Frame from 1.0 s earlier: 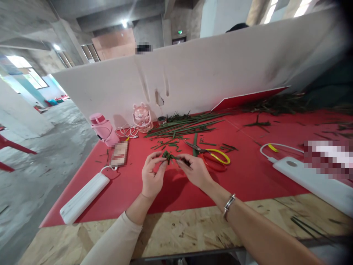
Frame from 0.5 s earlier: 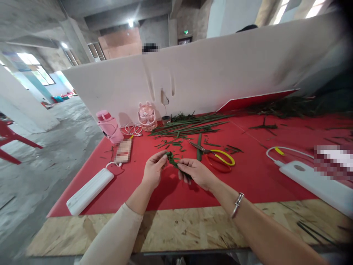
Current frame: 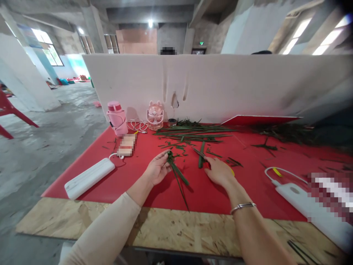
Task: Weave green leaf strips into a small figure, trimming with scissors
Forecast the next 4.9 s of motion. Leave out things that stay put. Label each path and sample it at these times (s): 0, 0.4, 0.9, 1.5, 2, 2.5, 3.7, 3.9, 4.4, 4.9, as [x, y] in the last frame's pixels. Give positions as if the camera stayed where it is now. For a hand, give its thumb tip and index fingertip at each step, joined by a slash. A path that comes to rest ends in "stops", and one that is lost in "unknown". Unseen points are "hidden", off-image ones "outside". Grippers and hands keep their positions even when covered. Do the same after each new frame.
woven green leaf figure: [170, 158] [168, 157] [168, 154] [170, 152] [174, 155] [172, 154] [179, 160] stops
scissors with yellow and red handles: [211, 161] [211, 162] [203, 164] [186, 177] [187, 177] [192, 168] [217, 163] stops
left hand: [169, 155]/[169, 152] [168, 153]/[169, 151] [167, 152]/[165, 150] [169, 151]/[167, 150] [172, 154]/[170, 153] [169, 154]/[168, 148] [180, 164]/[168, 149] [179, 165]/[167, 148] [183, 166]/[182, 161] [180, 163]/[178, 166]
right hand: [208, 167]/[207, 158] [211, 166]/[213, 158] [193, 161]/[193, 157] [180, 172]/[176, 170] [180, 169]/[177, 172] [182, 166]/[186, 161] [180, 170]/[180, 168] [187, 170]/[189, 165] [187, 162]/[185, 168] [195, 159]/[189, 160]

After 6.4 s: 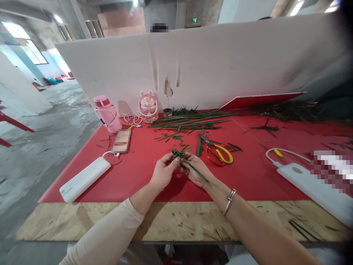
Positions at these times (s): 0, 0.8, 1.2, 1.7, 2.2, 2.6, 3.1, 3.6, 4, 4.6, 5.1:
woven green leaf figure: [179, 155] [174, 150] [177, 152] [173, 150] [177, 155] [179, 156] [182, 159] [181, 157] [179, 160] [178, 159] [180, 155]
left hand: [181, 159]/[183, 160] [176, 154]/[175, 157] [177, 157]/[178, 162] [173, 153]/[173, 157] [177, 157]/[179, 157] [177, 160]/[180, 162] [177, 164]/[182, 166] [177, 159]/[177, 157] [175, 156]/[175, 162] [174, 155]/[173, 158] [174, 155]/[173, 151]
right hand: [179, 160]/[180, 158] [178, 158]/[180, 156] [178, 159]/[179, 159] [182, 155]/[184, 157] [182, 154]/[181, 153] [182, 157]/[181, 155] [185, 154]/[183, 156] [182, 155]/[183, 155] [181, 158]/[178, 157] [180, 158]/[176, 158] [184, 154]/[182, 152]

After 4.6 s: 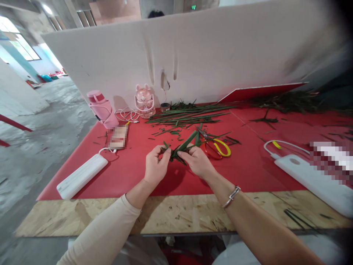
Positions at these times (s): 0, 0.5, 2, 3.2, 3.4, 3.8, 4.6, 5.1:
left hand: [170, 150]/[170, 153] [171, 149]/[169, 145] [176, 154]/[173, 145] [176, 154]/[173, 144] [175, 154]/[175, 145] [174, 153]/[175, 146] [173, 153]/[173, 144] [164, 145]/[164, 139]
right hand: [176, 152]/[173, 152] [180, 148]/[178, 146] [181, 155]/[178, 153] [179, 156]/[179, 154] [179, 156]/[176, 150] [179, 156]/[177, 152] [184, 147]/[185, 147] [176, 159]/[177, 160]

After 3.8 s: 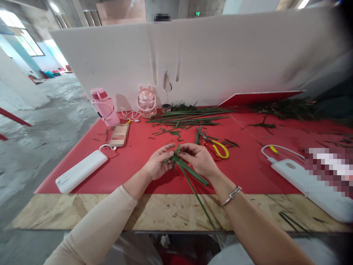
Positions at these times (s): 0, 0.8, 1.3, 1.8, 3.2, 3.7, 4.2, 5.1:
woven green leaf figure: [176, 157] [175, 156] [173, 155] [173, 148] [177, 150] stops
left hand: [174, 152]/[175, 145] [173, 152]/[173, 143] [165, 143]/[165, 138] [172, 149]/[171, 146] [177, 152]/[176, 151] [175, 151]/[174, 150] [174, 150]/[173, 150] [163, 143]/[170, 146]
right hand: [179, 154]/[177, 150] [184, 146]/[185, 146] [175, 157]/[176, 159] [172, 154]/[171, 153] [175, 157]/[171, 149] [173, 162]/[170, 150] [177, 158]/[172, 146] [177, 151]/[174, 157]

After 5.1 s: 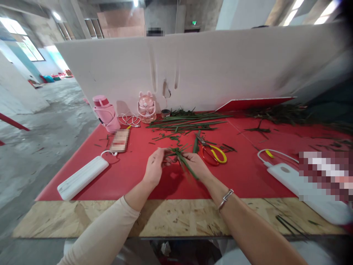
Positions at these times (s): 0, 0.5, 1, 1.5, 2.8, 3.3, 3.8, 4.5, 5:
woven green leaf figure: [177, 154] [177, 155] [176, 155] [174, 153] [165, 149] [167, 154] [169, 156] [171, 153] [171, 154]
left hand: [163, 149]/[170, 152] [176, 158]/[179, 163] [175, 157]/[177, 164] [173, 155]/[174, 162] [167, 152]/[165, 160] unknown
right hand: [177, 157]/[174, 162] [177, 159]/[177, 165] [175, 160]/[178, 167] [172, 162]/[173, 168] [167, 174]/[168, 169] [169, 176]/[171, 175] [172, 176]/[171, 176] [200, 150]/[200, 148] [178, 159]/[173, 157]

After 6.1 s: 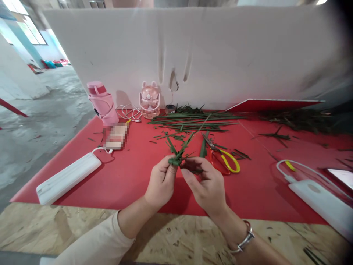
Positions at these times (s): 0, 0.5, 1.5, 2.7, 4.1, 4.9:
woven green leaf figure: [177, 159] [178, 160] [172, 158] [166, 155] [176, 156] [172, 156]
left hand: [176, 162]/[181, 166] [176, 164]/[180, 170] [177, 160]/[177, 163] [169, 156]/[170, 161] [176, 160]/[179, 160] [173, 155]/[178, 157]
right hand: [184, 170]/[185, 161] [188, 167]/[189, 162] [185, 165]/[185, 157] [180, 165]/[177, 162] [183, 161]/[179, 164] [179, 166]/[177, 161]

